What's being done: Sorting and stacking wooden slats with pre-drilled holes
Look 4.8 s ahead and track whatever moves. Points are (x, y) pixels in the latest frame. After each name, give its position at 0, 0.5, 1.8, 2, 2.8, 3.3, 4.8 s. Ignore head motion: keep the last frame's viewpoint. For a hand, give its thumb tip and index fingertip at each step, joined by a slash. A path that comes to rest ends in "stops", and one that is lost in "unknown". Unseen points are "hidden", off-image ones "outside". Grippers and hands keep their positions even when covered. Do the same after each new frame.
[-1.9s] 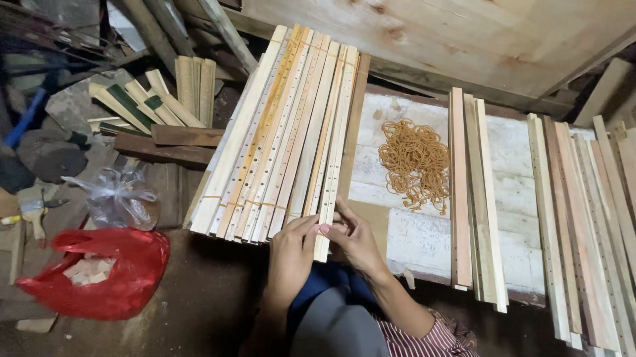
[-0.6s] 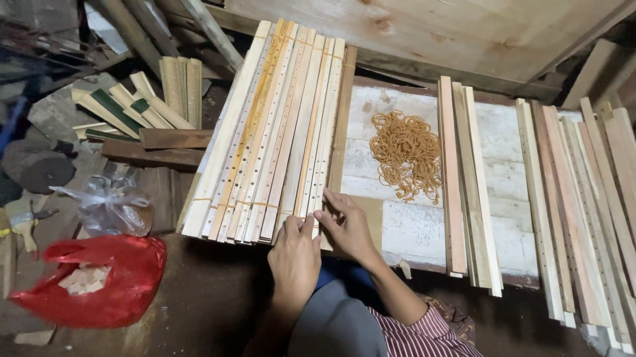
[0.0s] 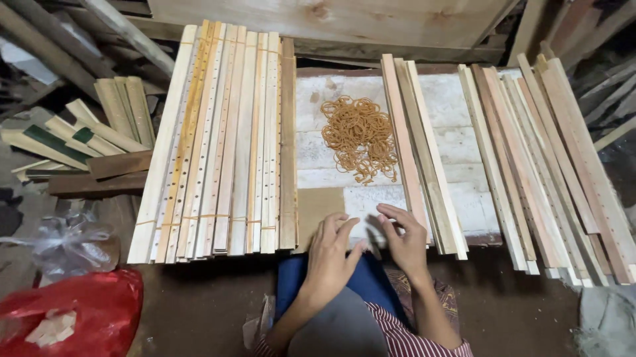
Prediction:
pale drilled slat pair: (491, 164) (491, 164) (491, 164) (491, 164) (484, 147) (483, 149) (409, 191)
left hand: (361, 243)/(356, 220) (438, 258)/(452, 232) (441, 250)/(453, 226) (442, 249)/(451, 226) (443, 249)/(450, 229) (461, 248)/(460, 232) (252, 231)/(279, 196)
right hand: (381, 218)/(378, 208) (474, 233)/(476, 228) (498, 239)/(502, 241) (512, 240)/(523, 240) (505, 245)/(518, 236) (484, 243)/(495, 242) (493, 171)/(491, 164)

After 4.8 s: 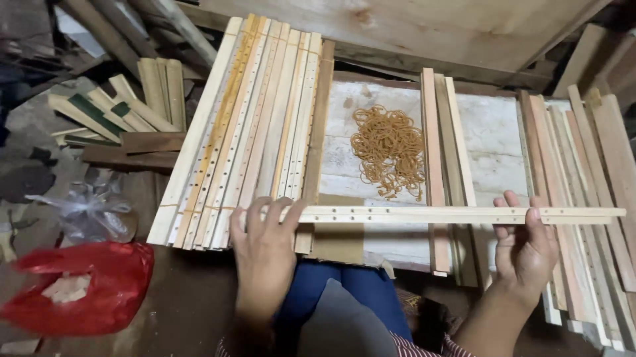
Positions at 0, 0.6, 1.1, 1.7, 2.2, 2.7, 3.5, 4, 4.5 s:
pale drilled slat pair: (437, 215) (281, 193) (276, 186) (250, 189) (242, 192) (248, 197) (249, 196) (251, 197) (261, 196)
tan rubber band: hidden hidden hidden hidden hidden hidden (413, 167) (435, 202) (375, 231)
left hand: (273, 232)/(305, 201) (139, 204)/(127, 170) (132, 185)/(107, 173) (108, 189)/(86, 178) (363, 201)/(354, 167) (362, 215)/(354, 202) (364, 216)/(356, 201) (366, 218)/(358, 198) (374, 216)/(386, 192)
right hand: (532, 209)/(529, 200) (431, 194)/(447, 182) (433, 189)/(437, 180) (416, 183)/(418, 170) (410, 188)/(414, 176) (430, 182)/(417, 175) (406, 165)/(420, 156) (437, 215)/(434, 194) (399, 242)/(368, 265)

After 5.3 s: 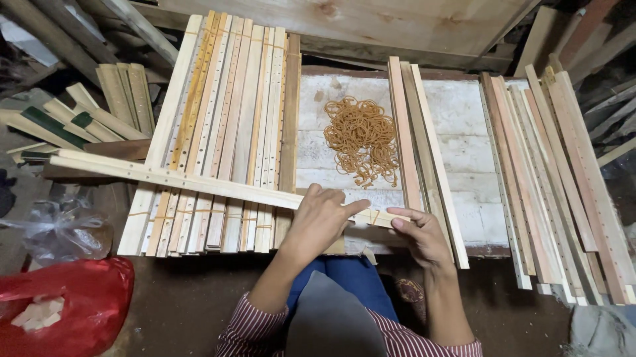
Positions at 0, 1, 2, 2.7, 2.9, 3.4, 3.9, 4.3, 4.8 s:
pale drilled slat pair: (231, 190) (410, 106) (492, 180) (228, 179) (223, 184) (232, 189) stops
tan rubber band: (376, 216) (390, 218) hidden (103, 184) (104, 183) (110, 176) (109, 174) (110, 174) (108, 180)
tan rubber band: hidden hidden hidden hidden hidden hidden (353, 164) (376, 174) (411, 196)
left hand: (350, 220)/(366, 207) (406, 204)/(402, 176) (402, 245)/(406, 208) (170, 201)/(179, 166) (323, 191)/(317, 164) (346, 212)/(346, 193) (347, 211)/(347, 192) (351, 210)/(350, 188) (352, 207)/(350, 184)
right hand: (395, 223)/(393, 211) (384, 210)/(380, 209) (475, 187)/(484, 167) (395, 168)/(397, 159) (388, 178)/(392, 171) (356, 162)/(358, 157) (350, 162)/(355, 161) (369, 170)/(378, 164) (414, 195)/(423, 193)

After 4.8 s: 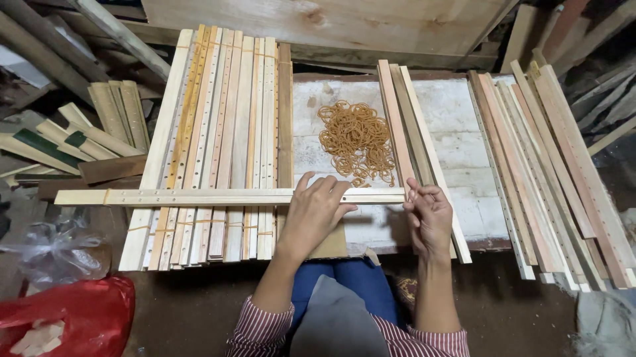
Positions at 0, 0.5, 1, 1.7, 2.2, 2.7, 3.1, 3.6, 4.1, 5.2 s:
pale drilled slat pair: (232, 197) (236, 199) (243, 200) (240, 204) (230, 204) (224, 199) (301, 115) (316, 141) (287, 137) (282, 138)
tan rubber band: (106, 197) (111, 195) (115, 194) (117, 191) (121, 192) (123, 178) (258, 23) (301, 49) (281, 53) (281, 55)
tan rubber band: (409, 195) (374, 200) (373, 205) (376, 216) (372, 218) (369, 227) (352, 210) (329, 218) hidden hidden
left hand: (352, 210)/(349, 188) (355, 214)/(366, 186) (366, 218)/(368, 196) (357, 230)/(357, 205) (355, 232)/(355, 207) (355, 236)/(346, 209) (349, 193)/(311, 160) (327, 197)/(311, 165) (302, 200)/(290, 188) (343, 199)/(335, 181)
right hand: (412, 195)/(420, 192) (362, 213)/(367, 198) (422, 212)/(414, 209) (386, 230)/(383, 209) (371, 230)/(370, 211) (362, 237)/(354, 218) (344, 214)/(341, 199) (323, 224)/(328, 195) (296, 216)/(296, 180) (317, 214)/(317, 180)

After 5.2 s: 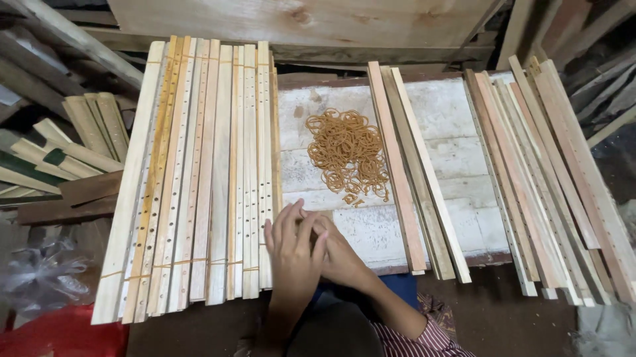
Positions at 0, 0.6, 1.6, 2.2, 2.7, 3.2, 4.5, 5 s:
brown and white drilled slat pair: (497, 178) (497, 178) (486, 183) (561, 196) (358, 215) (260, 219) (227, 240) (230, 240)
left hand: (325, 233)/(316, 214) (452, 256)/(453, 240) (516, 253)/(482, 228) (424, 285)/(445, 247) (231, 252)/(246, 217) (147, 258)/(157, 236) (339, 233)/(335, 215) (342, 234)/(337, 217)
right hand: (298, 250)/(297, 212) (470, 247)/(474, 237) (493, 275)/(504, 266) (537, 205)/(531, 188) (497, 193)/(495, 204) (397, 183)/(408, 174) (387, 179)/(382, 173) (360, 172)/(363, 173)

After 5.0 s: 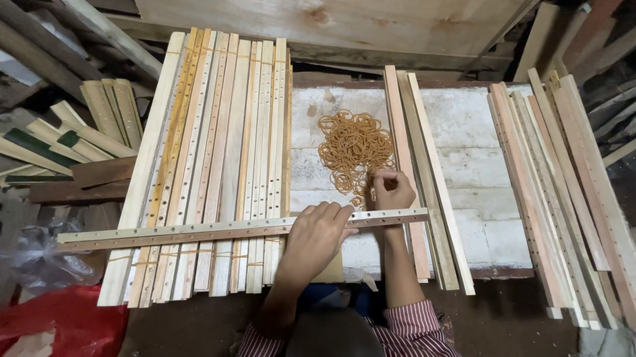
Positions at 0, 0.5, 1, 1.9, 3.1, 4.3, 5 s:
brown and white drilled slat pair: (243, 229) (247, 228) (257, 229) (246, 228) (432, 124) (395, 220) (215, 210)
tan rubber band: (379, 177) (435, 210) (372, 231) (404, 235) (404, 244) hidden (95, 215)
left hand: (356, 231)/(351, 214) (360, 230)/(353, 212) (366, 234)/(363, 209) (358, 243)/(371, 228) (420, 223)/(417, 201) (299, 237)/(318, 209) (328, 222)/(318, 198)
right hand: (374, 172)/(378, 173) (440, 203)/(438, 206) (359, 269)/(351, 233) (420, 238)/(424, 229) (404, 240)/(400, 238) (534, 222)/(526, 206) (386, 205)/(393, 192)

